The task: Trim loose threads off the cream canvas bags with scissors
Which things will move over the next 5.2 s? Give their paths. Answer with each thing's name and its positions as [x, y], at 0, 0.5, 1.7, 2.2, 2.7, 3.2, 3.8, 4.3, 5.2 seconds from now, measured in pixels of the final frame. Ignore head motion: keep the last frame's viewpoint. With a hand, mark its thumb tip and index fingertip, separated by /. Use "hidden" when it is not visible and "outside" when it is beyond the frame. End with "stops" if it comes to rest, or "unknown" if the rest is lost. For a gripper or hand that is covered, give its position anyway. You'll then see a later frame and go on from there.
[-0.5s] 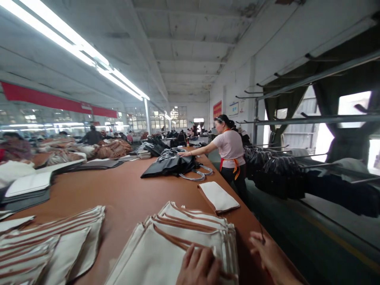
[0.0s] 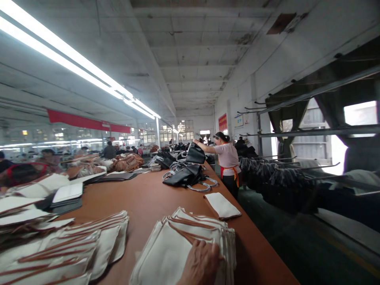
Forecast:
small dark thread scissors: [244, 248] [222, 275] outside outside outside outside outside outside outside
cream canvas bag with brown zipper: [172, 257] outside hidden hidden hidden hidden hidden hidden hidden
left hand: [218, 258]/[216, 256] [186, 224]/[182, 225] outside outside outside outside outside outside outside

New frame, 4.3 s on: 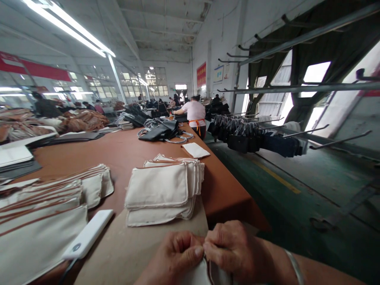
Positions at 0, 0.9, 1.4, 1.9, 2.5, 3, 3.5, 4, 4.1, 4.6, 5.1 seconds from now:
small dark thread scissors: [223, 227] [234, 220] [216, 215] [212, 206] [220, 220] [218, 227] [218, 208] [219, 216] [221, 217] [223, 218] [225, 218]
cream canvas bag with brown zipper: [207, 274] [206, 261] hidden hidden [197, 259] [208, 267] [216, 259] [215, 261] [215, 261] [209, 267] [223, 263]
left hand: [205, 246]/[196, 261] [188, 257]/[181, 269] [198, 248]/[177, 253] [214, 237]/[196, 245] [191, 261]/[188, 252] [203, 260]/[201, 261] [205, 247]/[199, 252] [200, 240]/[201, 251] [198, 242]/[201, 251] [207, 234]/[207, 260] [211, 240]/[203, 257]
right hand: [213, 267]/[202, 262] [216, 239]/[220, 246] [207, 245]/[222, 235] [205, 226]/[194, 220] [210, 259]/[213, 244] [210, 248]/[205, 242] [207, 235]/[211, 237] [209, 240]/[209, 244] [209, 240]/[209, 244] [219, 266]/[206, 251] [213, 234]/[217, 244]

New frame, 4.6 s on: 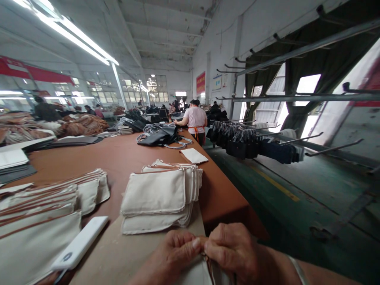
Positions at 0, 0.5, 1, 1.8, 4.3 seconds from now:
small dark thread scissors: [219, 223] [221, 224] [224, 229] [230, 168] hidden
cream canvas bag with brown zipper: [205, 272] [220, 267] [214, 267] [231, 202] [194, 153]
left hand: [204, 239]/[203, 267] [208, 246]/[199, 264] [196, 232]/[193, 258] [167, 203]/[167, 201] unknown
right hand: [215, 272]/[202, 257] [210, 239]/[213, 250] [207, 248]/[216, 254] [230, 178]/[227, 183] [166, 178]/[169, 174]

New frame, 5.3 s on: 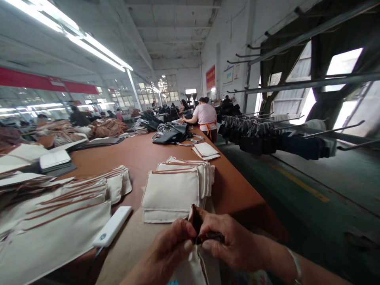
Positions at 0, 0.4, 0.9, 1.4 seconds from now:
small dark thread scissors: [213, 237] [210, 266] [216, 220] [214, 217]
cream canvas bag with brown zipper: [197, 263] [194, 260] [202, 259] [206, 255]
left hand: [197, 242]/[195, 244] [197, 240]/[198, 239] [201, 253]/[199, 258] [205, 247]/[201, 255]
right hand: [209, 248]/[206, 246] [210, 258]/[200, 254] [214, 245]/[211, 246] [209, 239]/[209, 241]

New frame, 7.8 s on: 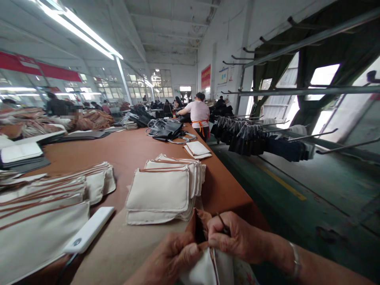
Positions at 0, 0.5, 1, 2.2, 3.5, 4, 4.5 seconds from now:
small dark thread scissors: [224, 226] [210, 209] [230, 189] [221, 217] [219, 213] [215, 218] [212, 222]
cream canvas bag with brown zipper: [209, 264] [202, 263] [206, 250] [213, 261] [219, 256] [215, 251] [218, 252]
right hand: [210, 245]/[220, 249] [208, 231]/[196, 202] [218, 213]/[221, 212] [205, 254]/[211, 251] [210, 231]/[213, 232] [225, 233]/[229, 239] [215, 222]/[223, 240]

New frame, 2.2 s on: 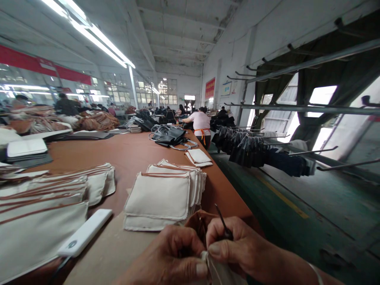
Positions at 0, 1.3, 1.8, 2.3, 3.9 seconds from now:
small dark thread scissors: [224, 225] [221, 222] [218, 227] [214, 231] hidden
left hand: [209, 268]/[204, 269] [212, 243]/[207, 258] [212, 236]/[209, 250] [213, 238]/[212, 251] [220, 248]/[221, 266]
right hand: [209, 260]/[215, 258] [213, 239]/[216, 241] [227, 244]/[230, 250] [218, 231]/[224, 251] [221, 267]/[213, 261]

